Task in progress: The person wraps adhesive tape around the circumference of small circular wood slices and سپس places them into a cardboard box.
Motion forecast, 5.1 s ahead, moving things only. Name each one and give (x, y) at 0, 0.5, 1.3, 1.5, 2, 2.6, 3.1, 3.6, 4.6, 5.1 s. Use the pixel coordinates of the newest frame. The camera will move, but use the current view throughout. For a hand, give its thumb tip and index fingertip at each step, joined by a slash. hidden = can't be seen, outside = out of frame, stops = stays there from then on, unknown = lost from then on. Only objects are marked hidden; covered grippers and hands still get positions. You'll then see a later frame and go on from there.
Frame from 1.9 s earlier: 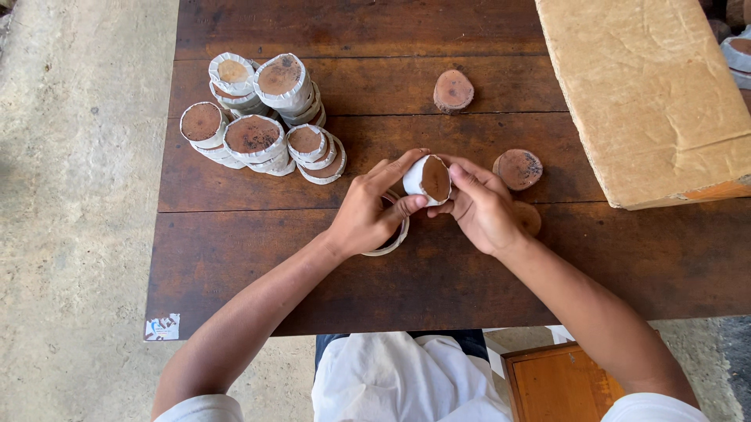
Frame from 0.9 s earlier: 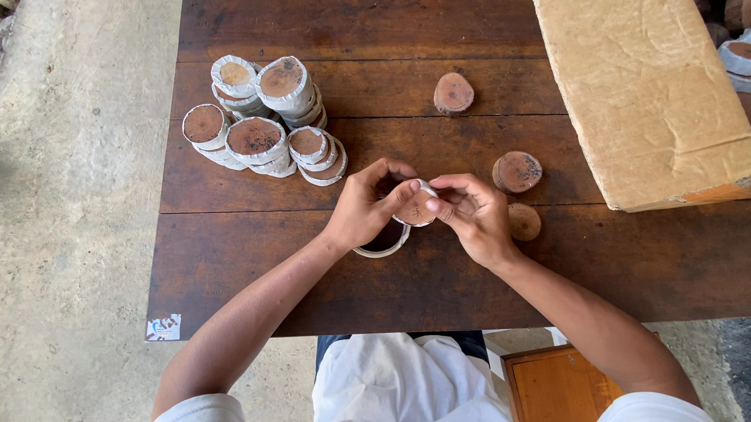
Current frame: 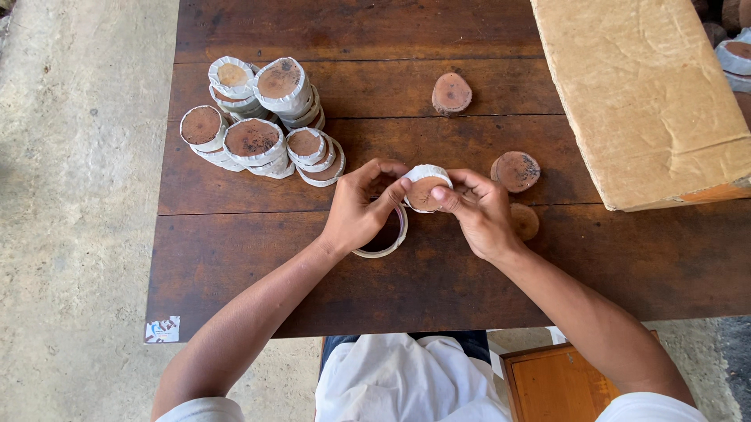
wood slice with white taped rim: (426, 190) (414, 188) (417, 196) (425, 185) (426, 198) (428, 202) (426, 203) (436, 191) (431, 202) (434, 205)
left hand: (411, 181)/(409, 170) (408, 179)/(402, 160) (407, 180)/(410, 176) (425, 206)/(416, 160) (431, 217)/(402, 192) (416, 194)/(398, 211) (420, 197)/(418, 165) (432, 216)/(433, 169) (431, 212)/(440, 194) (426, 214)/(425, 198)
right hand: (434, 185)/(434, 171) (421, 227)/(423, 163) (446, 190)/(427, 185) (451, 174)/(429, 177) (443, 198)/(422, 173) (450, 184)/(426, 212) (441, 179)/(422, 206) (427, 206)/(435, 161) (449, 195)/(423, 179) (431, 228)/(428, 172)

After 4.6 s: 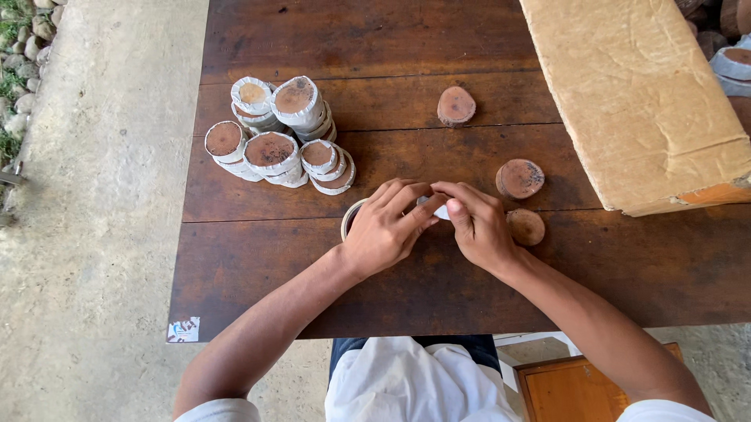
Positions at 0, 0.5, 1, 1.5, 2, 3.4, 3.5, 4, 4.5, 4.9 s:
wood slice with white taped rim: (437, 206) (440, 209) (433, 204) (432, 191) (429, 195) (423, 204) (422, 202) (423, 211) (434, 137) (317, 88)
roll of white adhesive tape: (373, 227) (373, 227) (373, 227) (373, 227) (373, 227) (373, 227) (373, 227) (373, 227) (384, 234) (397, 237)
left hand: (437, 216)/(445, 198) (432, 217)/(431, 202) (425, 205)/(425, 186) (424, 197)/(416, 180) (427, 204)/(418, 180) (439, 219)/(432, 183) (438, 219)/(430, 183) (430, 203)/(424, 195) (421, 211)/(416, 198) (403, 189)/(405, 188)
right hand: (453, 198)/(430, 185) (437, 230)/(434, 178) (431, 215)/(430, 182) (439, 199)/(442, 176) (437, 207)/(440, 169) (413, 211)/(420, 181) (411, 211)/(421, 178) (404, 221)/(420, 185) (406, 163)/(441, 108) (310, 122)/(311, 73)

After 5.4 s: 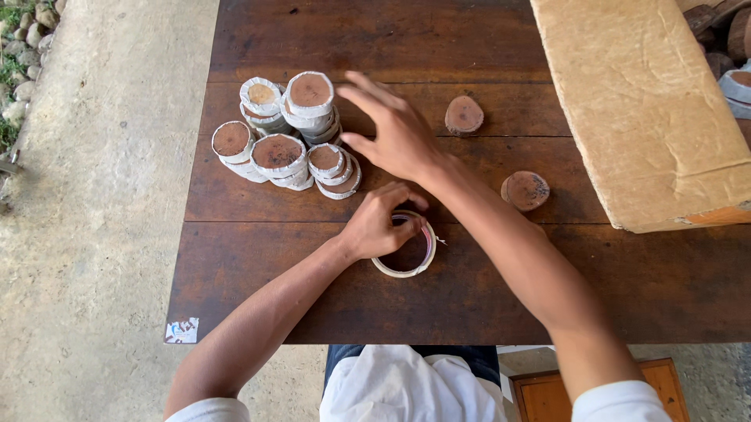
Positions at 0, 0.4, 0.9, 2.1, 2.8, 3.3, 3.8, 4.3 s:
reddish oval wood slice: (464, 115) (463, 117) (430, 188) hidden hidden (398, 246) (398, 246) (405, 235)
roll of white adhesive tape: (404, 244) (406, 231) (407, 226) (415, 221) (425, 223) (435, 246) (436, 262) (439, 261)
left hand: (421, 220)/(422, 209) (415, 206)/(417, 199) (424, 198)/(419, 156) (417, 208)/(406, 214) (427, 217)/(436, 213) (422, 204)/(429, 202) (415, 204)/(421, 203) (425, 212)/(426, 209)
right hand: (343, 137)/(338, 90) (457, 146)/(464, 111) (440, 201)/(433, 179) (448, 199)/(446, 192) (437, 215)/(450, 192) (438, 218)/(427, 203) (433, 238)/(427, 228) (446, 232)/(431, 228)

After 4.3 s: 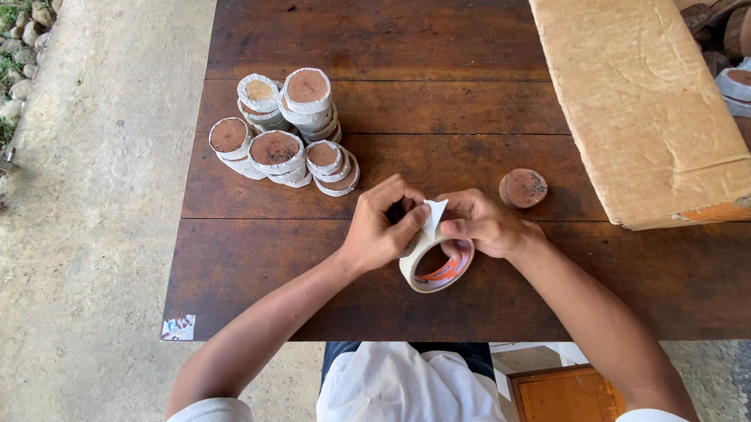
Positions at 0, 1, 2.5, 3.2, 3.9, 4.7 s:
reddish oval wood slice: (403, 231) (413, 215) (405, 176) (417, 168) (410, 171) (401, 159)
roll of white adhesive tape: (437, 257) (460, 252) (462, 173) (459, 201) (453, 207) (446, 199)
left hand: (423, 208)/(424, 205) (397, 175)/(411, 186) (415, 185)/(422, 162) (422, 172)/(417, 143) (413, 171)/(424, 147) (400, 159)/(396, 130)
right hand: (444, 228)/(428, 225) (445, 214)/(440, 216) (450, 186)/(452, 137) (451, 196)/(447, 177) (442, 195)/(433, 187) (463, 195)/(460, 179)

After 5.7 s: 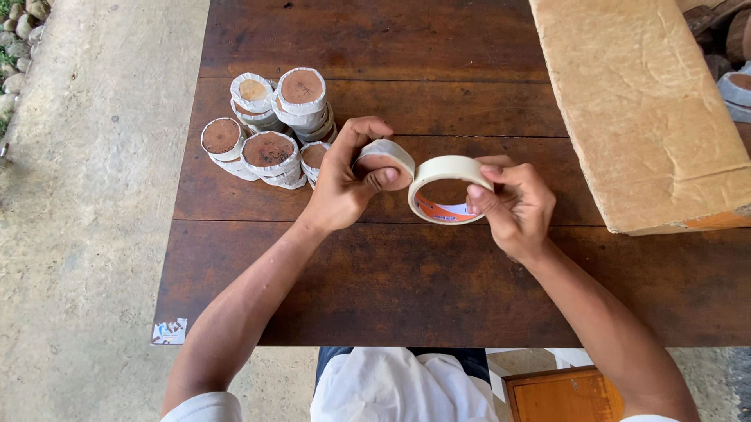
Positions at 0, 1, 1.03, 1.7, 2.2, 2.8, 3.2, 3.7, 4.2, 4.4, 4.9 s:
reddish oval wood slice: (385, 166) (403, 178) (403, 177) (388, 166) (396, 170) (405, 191) (402, 178) (394, 185) (391, 178) (406, 191) (404, 193)
roll of white adhesive tape: (451, 190) (467, 195) (465, 195) (454, 180) (454, 199) (471, 195) (461, 204) (464, 180) (460, 193) (474, 201) (484, 191)
left hand: (395, 170)/(389, 132) (412, 180)/(405, 147) (411, 179)/(406, 147) (405, 177)/(398, 136) (410, 176)/(401, 130) (412, 197)/(411, 153) (410, 176)/(396, 133) (409, 192)/(403, 141) (406, 183)/(390, 132) (417, 192)/(411, 147) (417, 202)/(418, 160)
right hand: (479, 188)/(488, 173) (485, 178)/(481, 165) (484, 179)/(480, 166) (493, 178)/(503, 167) (478, 184)/(480, 175) (489, 174)/(485, 165) (476, 182)/(472, 174) (486, 183)/(502, 154) (480, 187)/(486, 164) (478, 185)/(483, 166) (493, 175)/(495, 158)

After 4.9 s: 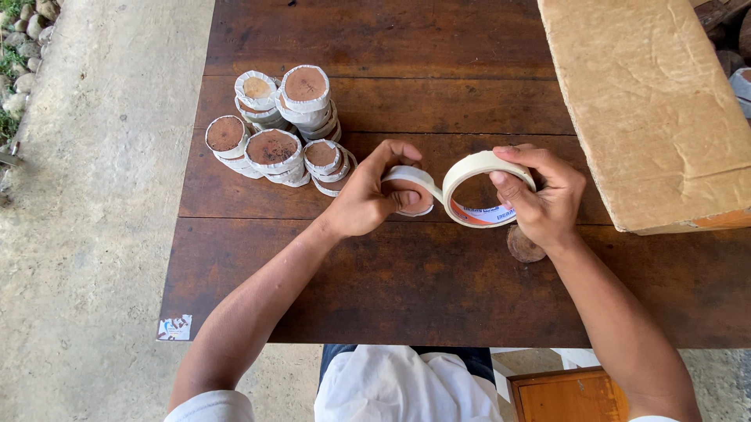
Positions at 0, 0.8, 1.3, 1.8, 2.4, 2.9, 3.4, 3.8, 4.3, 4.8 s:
reddish oval wood slice: (407, 191) (415, 188) (412, 192) (413, 199) (413, 202) (413, 203) (419, 207) (422, 213) (419, 207) (418, 202)
roll of white adhesive tape: (488, 189) (487, 195) (486, 194) (468, 207) (468, 207) (463, 212) (464, 217) (470, 226) (477, 201) (467, 200)
left hand: (420, 200)/(421, 158) (429, 200)/(430, 154) (424, 187)/(439, 174) (428, 194)/(443, 189) (435, 191)/(443, 182) (432, 188)/(441, 183) (437, 193)/(446, 192) (437, 198)/(448, 200) (432, 209)/(440, 175) (436, 215)/(427, 143)
right hand: (497, 173)/(499, 155) (487, 177)/(492, 159) (489, 177)/(489, 155) (435, 201)/(441, 188) (436, 190)/(439, 191) (438, 192)/(440, 194) (445, 189)/(448, 192) (449, 186)/(442, 185) (471, 166)/(457, 170) (419, 235)/(437, 176)

